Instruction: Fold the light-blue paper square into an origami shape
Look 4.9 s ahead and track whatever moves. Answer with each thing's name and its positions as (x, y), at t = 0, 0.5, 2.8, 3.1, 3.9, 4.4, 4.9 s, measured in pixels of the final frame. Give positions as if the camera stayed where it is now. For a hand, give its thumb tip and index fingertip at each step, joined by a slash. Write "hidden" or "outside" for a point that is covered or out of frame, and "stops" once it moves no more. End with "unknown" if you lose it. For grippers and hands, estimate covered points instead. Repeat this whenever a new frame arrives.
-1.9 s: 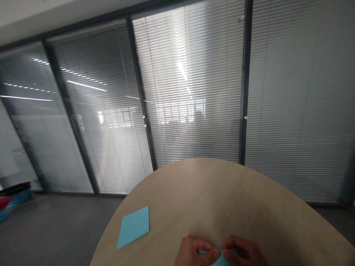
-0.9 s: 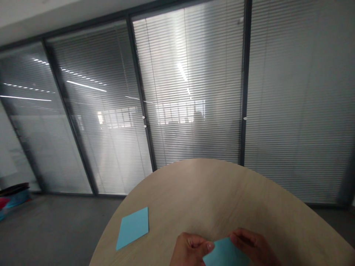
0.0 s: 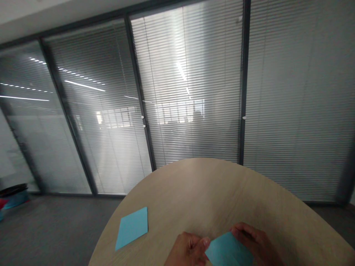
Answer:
light-blue folded paper: (228, 251) (217, 246) (224, 248) (222, 242) stops
left hand: (211, 239)/outside (212, 242)/(216, 262) unknown
right hand: (231, 229)/(230, 239) (229, 243)/(218, 230) (223, 248)/(224, 225) (226, 241)/(227, 226) (224, 244)/(227, 242) (225, 242)/(228, 239) (224, 246)/(226, 243)

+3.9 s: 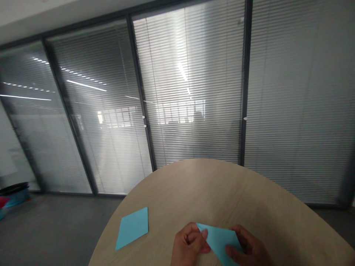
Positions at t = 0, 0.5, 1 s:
left hand: (209, 231)/(204, 241) (204, 226)/(205, 231) (199, 223)/(202, 236)

